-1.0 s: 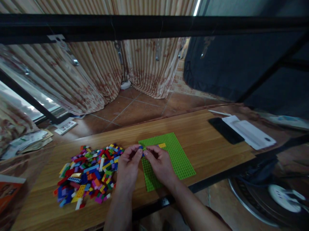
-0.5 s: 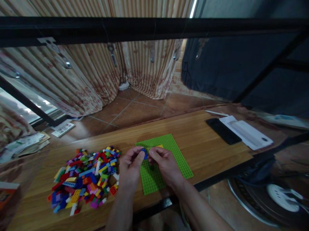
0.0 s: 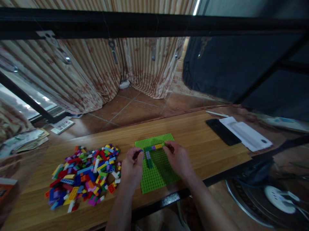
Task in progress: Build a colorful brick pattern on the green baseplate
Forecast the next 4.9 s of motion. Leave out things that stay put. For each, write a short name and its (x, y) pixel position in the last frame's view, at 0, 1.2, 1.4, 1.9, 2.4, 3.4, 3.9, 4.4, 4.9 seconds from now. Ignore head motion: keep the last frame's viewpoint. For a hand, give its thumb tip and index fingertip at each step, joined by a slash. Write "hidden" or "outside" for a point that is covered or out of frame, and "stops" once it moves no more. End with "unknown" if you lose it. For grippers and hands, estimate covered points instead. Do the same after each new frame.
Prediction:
dark blue brick: hidden (166, 147) (163, 151) (161, 151) (161, 150) (161, 149) stops
left hand: (144, 152)/(142, 151) (150, 150)/(146, 148) (151, 153)/(150, 150) (157, 161)/(158, 154) (160, 163)/(160, 152) (156, 166)/(161, 150) (161, 166)/(163, 153) (165, 170)/(164, 154) (166, 169)/(164, 153)
right hand: (164, 146)/(163, 144) (166, 152)/(164, 146) (165, 156)/(161, 149) (164, 152)/(163, 149) (163, 151)/(162, 149) (163, 151)/(163, 153) (166, 145)/(164, 149) (163, 146)/(162, 150) (163, 146)/(162, 150)

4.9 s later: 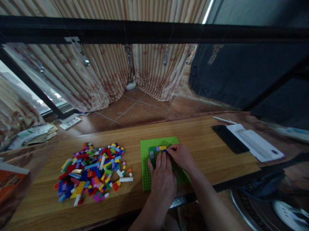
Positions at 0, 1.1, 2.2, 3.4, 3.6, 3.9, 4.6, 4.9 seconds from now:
green baseplate: (165, 162) (165, 162) (165, 162) (165, 162) (165, 162) (160, 156) stops
left hand: (170, 172)/(169, 156) (169, 172)/(166, 157) (170, 170)/(167, 155) (161, 180)/(156, 154) (162, 186)/(156, 155) (162, 178)/(152, 152) stops
right hand: (168, 149)/(167, 153) (170, 153)/(169, 157) (170, 155)/(167, 157) (176, 148)/(173, 144) (176, 147)/(174, 143) (175, 147)/(173, 144) (172, 152)/(171, 146) (167, 153)/(166, 146)

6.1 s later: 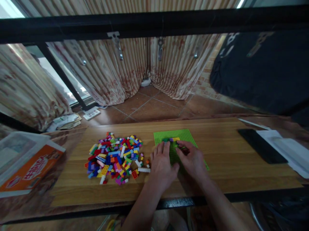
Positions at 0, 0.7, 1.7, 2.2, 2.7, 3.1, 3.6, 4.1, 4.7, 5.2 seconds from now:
yellow brick: hidden (103, 173) (103, 173) (106, 168) (126, 155) (161, 161) (192, 155) (187, 152) stops
left hand: (173, 162)/(169, 142) (136, 145)/(137, 137) (102, 152)/(104, 151) (106, 174)/(105, 169) (128, 159)/(127, 153) (163, 163)/(163, 157) (172, 159)/(172, 155) (174, 160)/(177, 156) (174, 160)/(177, 156) (173, 162)/(176, 157)
right hand: (177, 148)/(176, 143) (144, 159)/(142, 156) (166, 155)/(165, 153) (163, 156)/(162, 155) (162, 156)/(159, 154) (161, 168)/(159, 157) (193, 159)/(191, 152) (190, 156)/(186, 149) (188, 150)/(191, 148) (188, 150)/(191, 151)

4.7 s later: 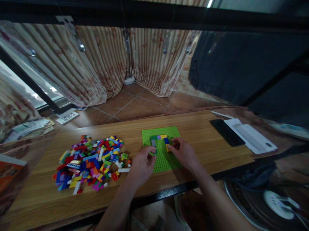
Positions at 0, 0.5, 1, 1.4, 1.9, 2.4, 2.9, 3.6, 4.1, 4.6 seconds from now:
left hand: (154, 157)/(158, 152) (154, 158)/(157, 154) (154, 160)/(158, 154) (154, 160)/(158, 154) (159, 160)/(162, 153) (172, 166)/(171, 151) (172, 163)/(171, 150) (170, 164)/(169, 150) (141, 144)/(145, 145) (85, 140)/(94, 141)
right hand: (169, 145)/(171, 143) (168, 145)/(171, 145) (168, 146)/(172, 150) (168, 145)/(171, 149) (172, 143)/(170, 147) (172, 142)/(170, 146) (171, 143)/(170, 146) (173, 141)/(171, 144) (153, 150)/(152, 151) (127, 175)/(125, 174)

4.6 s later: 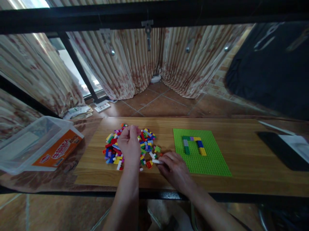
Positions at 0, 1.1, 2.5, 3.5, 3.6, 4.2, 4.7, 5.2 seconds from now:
small green brick: hidden hidden hidden hidden hidden hidden (144, 148) (150, 140)
left hand: (134, 126)/(139, 128) (111, 129)/(113, 131) (111, 129)/(114, 131) (117, 129)/(117, 130) (116, 129)/(117, 130) (123, 129)/(121, 131) (129, 128)/(129, 131) (152, 143)/(153, 137)
right hand: (160, 165)/(158, 163) (150, 165)/(147, 162) (152, 170)/(149, 162) (148, 165)/(146, 160) (148, 165)/(146, 160) (145, 159)/(145, 151) (141, 154)/(142, 145) (151, 148)/(154, 139)

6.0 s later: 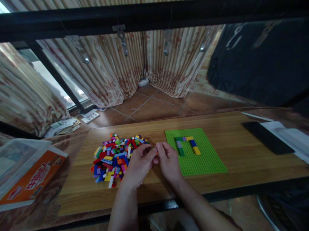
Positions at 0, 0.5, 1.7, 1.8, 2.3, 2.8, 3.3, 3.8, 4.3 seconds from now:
small green brick: (155, 147) (159, 150) (153, 152) (150, 156) hidden hidden hidden hidden hidden
left hand: (160, 147)/(158, 150) (163, 147)/(159, 152) (155, 147)/(156, 148) (151, 147)/(152, 148) (139, 159)/(144, 160) (134, 163)/(141, 158) (127, 152)/(133, 149) (131, 152)/(137, 151) (138, 153)/(141, 145)
right hand: (157, 144)/(155, 152) (161, 143)/(159, 151) (153, 147)/(155, 152) (156, 146)/(156, 149) (155, 142)/(152, 143) (151, 145)/(143, 145) (145, 153)/(142, 147) (144, 152)/(143, 151) (146, 147)/(144, 149)

